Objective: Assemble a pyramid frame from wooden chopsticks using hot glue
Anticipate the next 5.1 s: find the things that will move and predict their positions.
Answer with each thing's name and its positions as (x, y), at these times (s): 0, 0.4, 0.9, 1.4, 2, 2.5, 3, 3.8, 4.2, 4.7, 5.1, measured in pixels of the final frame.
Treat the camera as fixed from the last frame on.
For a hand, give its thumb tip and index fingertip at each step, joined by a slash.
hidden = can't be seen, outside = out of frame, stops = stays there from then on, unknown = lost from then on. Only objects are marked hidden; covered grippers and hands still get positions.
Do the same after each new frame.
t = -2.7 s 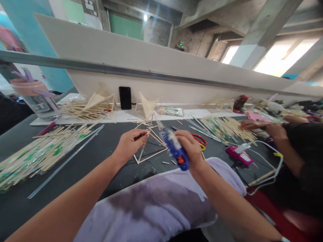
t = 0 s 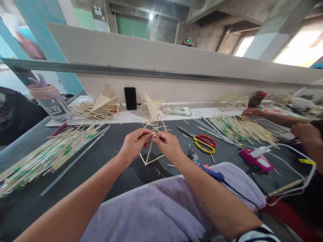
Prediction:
left hand: (151, 135)/(154, 135) (151, 135)/(154, 134) (151, 135)/(155, 133) (152, 136)/(156, 132) (152, 137)/(156, 132) (153, 141)/(157, 130) (154, 141)/(159, 130) (154, 141)/(159, 131) (151, 139)/(157, 130) (150, 137)/(155, 133) (150, 136)/(157, 132)
right hand: (153, 139)/(152, 140) (152, 139)/(152, 143) (152, 139)/(152, 143) (152, 139)/(151, 141) (157, 137)/(153, 138) (156, 138)/(154, 140) (160, 136)/(156, 138) (158, 136)/(154, 137) (156, 136)/(153, 138) stops

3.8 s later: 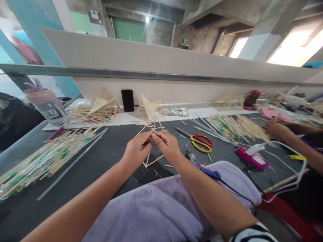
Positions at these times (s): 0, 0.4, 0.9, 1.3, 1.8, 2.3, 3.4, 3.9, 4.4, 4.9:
left hand: (150, 142)/(155, 132) (148, 141)/(153, 132) (147, 138)/(151, 134) (147, 138)/(153, 133) (148, 138)/(153, 132) (147, 138)/(154, 132) (148, 138)/(154, 132) (147, 138)/(153, 132) (146, 138)/(153, 133) (144, 138)/(151, 131)
right hand: (154, 137)/(150, 138) (152, 137)/(150, 139) (152, 138)/(149, 138) (151, 138)/(148, 139) (152, 137)/(149, 137) (151, 136)/(149, 136) (150, 136)/(149, 137) (151, 136)/(148, 136) (150, 136)/(148, 137) (148, 136)/(146, 137)

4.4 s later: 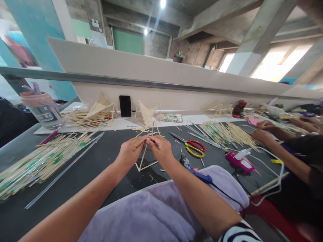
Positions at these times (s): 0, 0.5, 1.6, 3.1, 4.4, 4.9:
right hand: (147, 141)/(145, 142) (145, 141)/(144, 142) (140, 141)/(139, 144) (140, 140)/(140, 143) (142, 136)/(144, 141) (144, 135)/(143, 141)

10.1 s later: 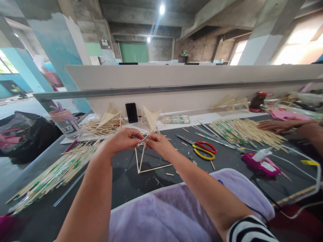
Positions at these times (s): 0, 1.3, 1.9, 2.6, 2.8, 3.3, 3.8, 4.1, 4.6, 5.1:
wooden chopstick pyramid frame: (150, 151) (150, 152) (151, 152) (157, 152) (156, 153) (155, 151) (150, 152) stops
right hand: (144, 140)/(147, 145) (147, 137)/(148, 143) (192, 108)/(188, 109) (152, 142)/(148, 143) (150, 145)/(147, 145) (147, 138)/(151, 145) (144, 141)/(147, 144) stops

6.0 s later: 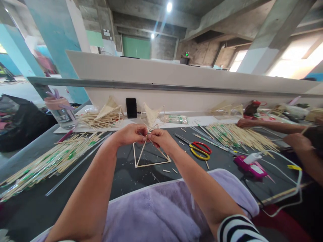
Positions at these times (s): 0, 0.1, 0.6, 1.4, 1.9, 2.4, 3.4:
right hand: (147, 135)/(150, 140) (147, 135)/(149, 140) (147, 135)/(150, 140) (147, 135)/(149, 140) (147, 136)/(149, 140) (147, 135)/(149, 140) (179, 115)/(178, 116)

